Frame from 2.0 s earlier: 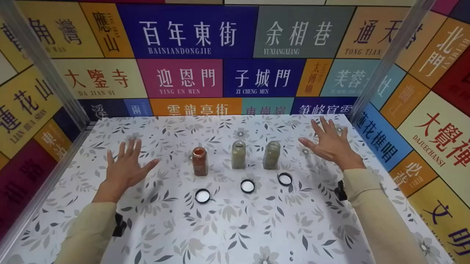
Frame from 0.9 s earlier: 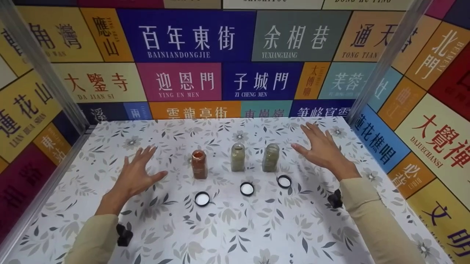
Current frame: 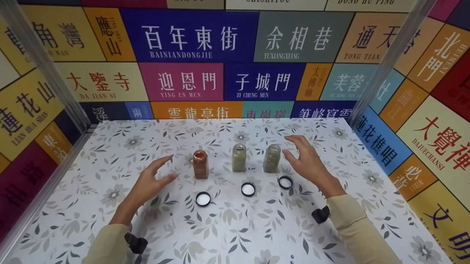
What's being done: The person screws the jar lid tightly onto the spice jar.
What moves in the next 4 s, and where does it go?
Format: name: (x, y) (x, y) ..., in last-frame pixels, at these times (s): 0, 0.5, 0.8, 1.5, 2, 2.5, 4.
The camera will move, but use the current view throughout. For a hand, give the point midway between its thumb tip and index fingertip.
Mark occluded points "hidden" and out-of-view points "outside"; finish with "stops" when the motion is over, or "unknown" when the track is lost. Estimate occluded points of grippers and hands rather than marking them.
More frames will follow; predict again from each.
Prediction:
left hand: (180, 161) (188, 162) (192, 163) (198, 162) (202, 158) (203, 158) (205, 160)
right hand: (288, 141) (271, 150) (260, 159) (230, 173) (214, 184) (205, 188) (206, 194)

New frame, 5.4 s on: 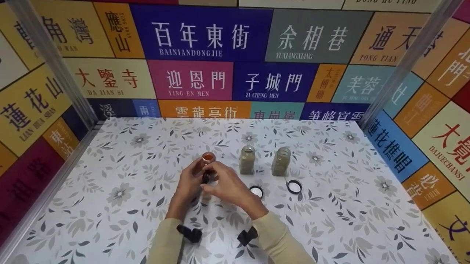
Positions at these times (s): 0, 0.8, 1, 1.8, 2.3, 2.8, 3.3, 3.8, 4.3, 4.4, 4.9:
black jar lid with white liner: (208, 177) (202, 160) (206, 156) stops
right hand: (208, 174) (205, 155) (209, 152) (212, 151) (212, 153) (212, 154) (213, 153) (213, 153) (212, 155) (212, 155) (214, 147)

